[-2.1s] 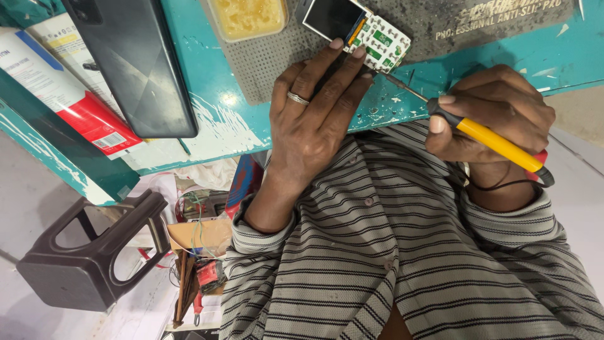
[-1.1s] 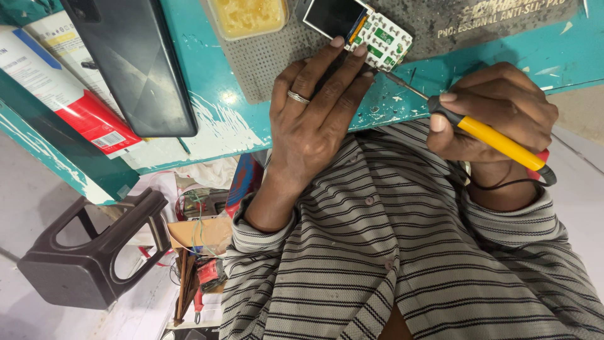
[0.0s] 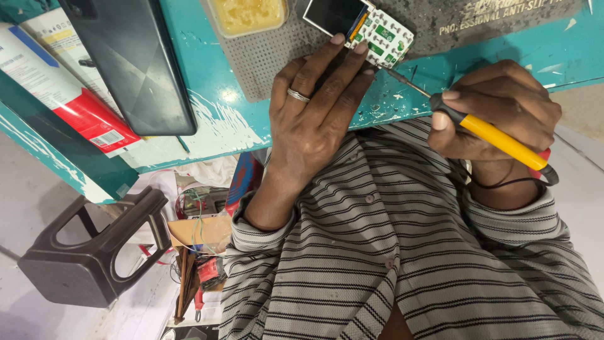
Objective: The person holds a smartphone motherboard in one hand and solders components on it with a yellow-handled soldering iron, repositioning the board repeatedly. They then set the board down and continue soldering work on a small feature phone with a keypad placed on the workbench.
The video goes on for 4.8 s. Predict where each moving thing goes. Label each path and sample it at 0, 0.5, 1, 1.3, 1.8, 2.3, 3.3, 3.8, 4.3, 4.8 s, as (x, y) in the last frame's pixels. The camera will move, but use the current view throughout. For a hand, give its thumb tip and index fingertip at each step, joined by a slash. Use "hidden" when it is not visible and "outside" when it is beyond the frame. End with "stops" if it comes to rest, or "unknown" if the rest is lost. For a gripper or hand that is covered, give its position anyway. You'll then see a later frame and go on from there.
yellow-handled soldering iron: (472, 124) (470, 125) (474, 126) (471, 125) (471, 127) (471, 127) (486, 126) (468, 124) stops
right hand: (432, 103)/(452, 94) (432, 107)/(450, 94) (434, 109)/(454, 97) (433, 107)/(451, 95) (433, 108)/(451, 96) (432, 109)/(451, 96) (446, 102)/(468, 94) (431, 108)/(448, 93) stops

